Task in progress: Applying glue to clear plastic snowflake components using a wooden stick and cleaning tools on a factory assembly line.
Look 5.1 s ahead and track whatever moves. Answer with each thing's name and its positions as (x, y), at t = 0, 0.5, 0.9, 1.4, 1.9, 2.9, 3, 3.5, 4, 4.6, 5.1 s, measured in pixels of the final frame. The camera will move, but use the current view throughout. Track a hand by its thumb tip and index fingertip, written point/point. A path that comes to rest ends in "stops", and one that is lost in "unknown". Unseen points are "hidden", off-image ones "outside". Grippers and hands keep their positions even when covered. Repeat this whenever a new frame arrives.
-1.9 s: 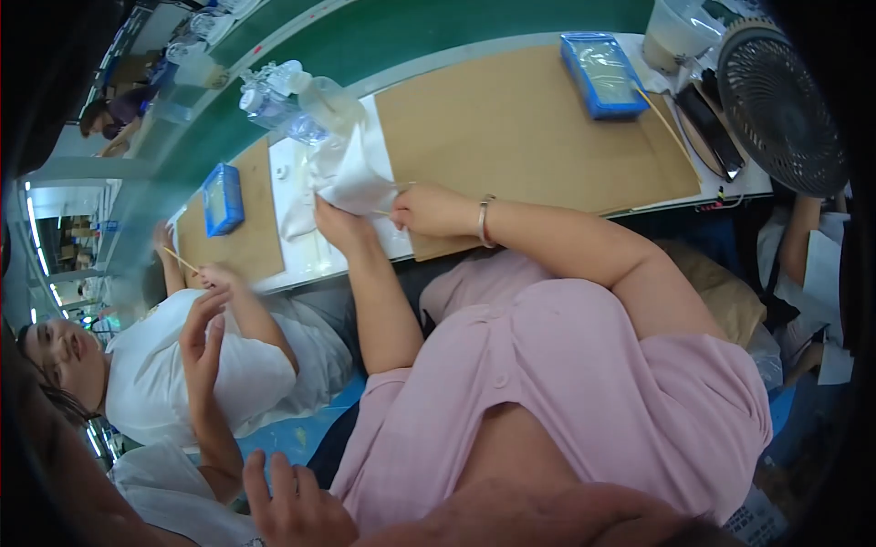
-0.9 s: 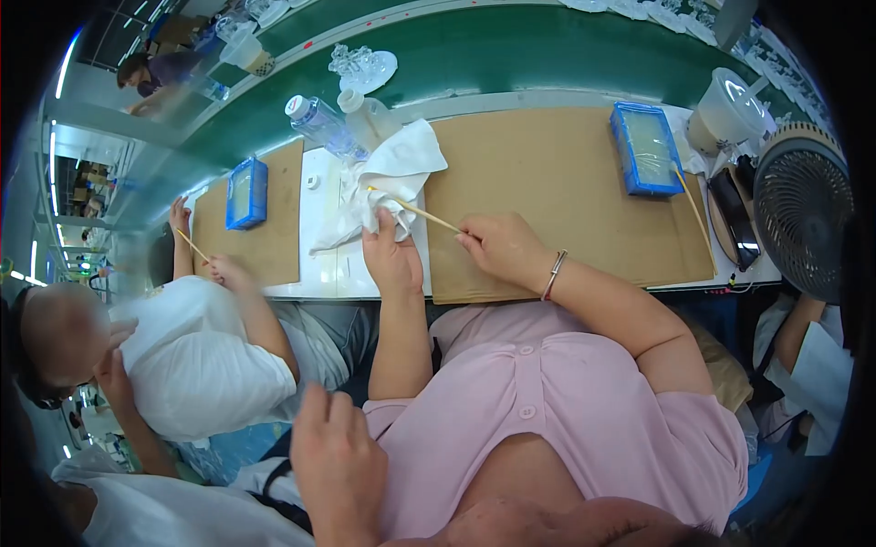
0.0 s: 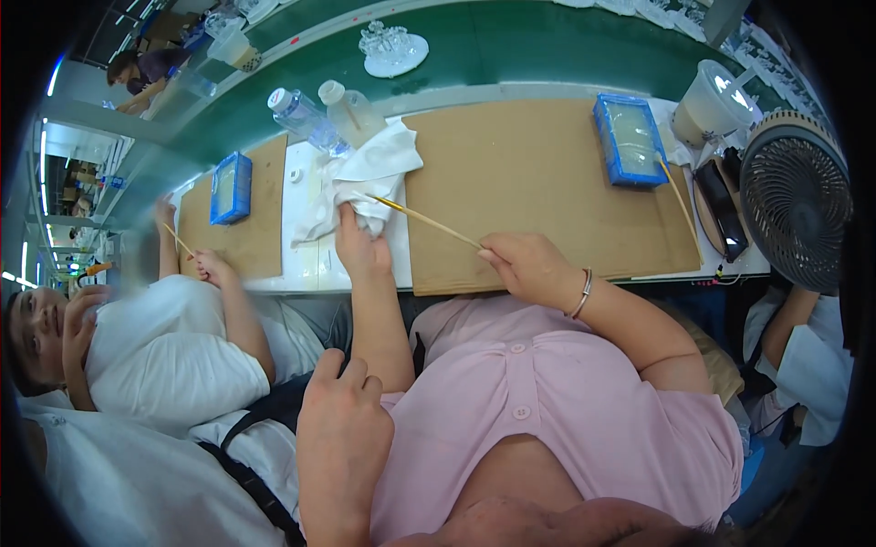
white cloth: (363, 178) (372, 173) (358, 203) (378, 202) (371, 205) (353, 177) (349, 179) (367, 180) (358, 191) stops
wooden brush with yellow tip: (431, 223) (460, 206) (480, 206) (472, 222) (479, 224) (487, 190) (485, 197) (513, 176) (565, 185) (525, 214) (520, 228)
left hand: (343, 200)/(345, 185) (380, 197)/(370, 169) (314, 228)/(284, 219) (317, 190)/(306, 170) (426, 222)/(416, 178) (364, 190)/(364, 167) (371, 194)/(374, 169) (355, 179)/(348, 170) (284, 187)/(283, 153) (479, 207)/(480, 182) (466, 205)/(460, 197)
right hand: (483, 253)/(485, 249) (506, 247)/(498, 251) (519, 247)/(522, 241) (506, 245)/(511, 239) (504, 246)/(510, 246) (528, 241)/(532, 237) (529, 246)/(532, 241) (543, 228)/(538, 233) (581, 245)/(571, 241) (554, 259)/(551, 252) (548, 262)/(553, 254)

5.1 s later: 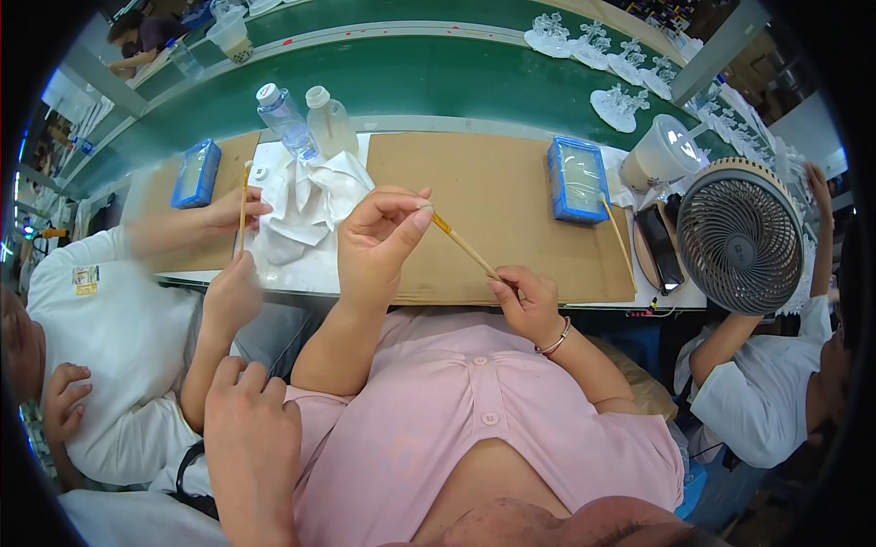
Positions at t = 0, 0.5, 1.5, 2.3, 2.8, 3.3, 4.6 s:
white cloth: (308, 202) (308, 202) (308, 202) (308, 202) (308, 202) (289, 210) (298, 210)
wooden brush with yellow tip: (468, 249) (472, 246) (462, 257) hidden hidden (315, 500) (382, 288)
left hand: (426, 216)/(423, 208) (422, 211)/(433, 205) (415, 235)/(417, 220) (248, 323)/(255, 308) (220, 197)/(225, 194) (275, 289)/(280, 288) (256, 230)/(245, 221)
right hand: (491, 282)/(497, 275) (500, 285)/(502, 279) (499, 286)/(503, 281) (440, 320)/(446, 310) (407, 331)/(402, 306) (366, 472)/(367, 450) (431, 354)/(420, 353)

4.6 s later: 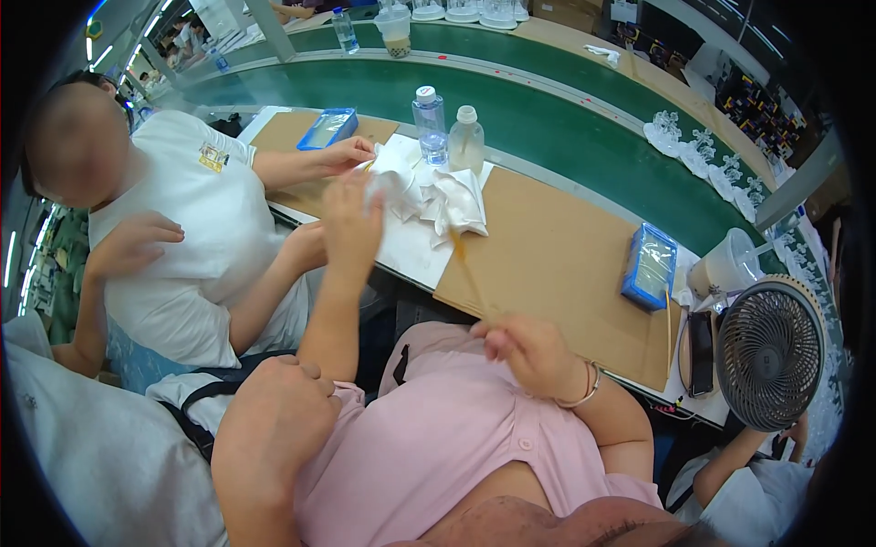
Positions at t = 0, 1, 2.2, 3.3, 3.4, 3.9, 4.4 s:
wooden brush with yellow tip: (469, 278) (494, 246) (497, 247) (496, 259) (487, 252) (328, 185) (316, 158)
wooden brush with amber tip: hidden (350, 203) (488, 92) (470, 126) (467, 139) (464, 139) (468, 132)
left hand: (377, 195)/(371, 184) (329, 227)/(326, 226) (463, 244)/(475, 262) (514, 301)/(524, 292) (509, 297)/(513, 287) (303, 195)/(284, 187) (311, 189)/(295, 177)
right hand: (486, 346)/(477, 343) (500, 265)/(513, 263) (501, 57)/(500, 61) (463, 96)/(468, 101) (463, 96)/(468, 101) (457, 96)/(463, 101) (460, 103)/(467, 108)

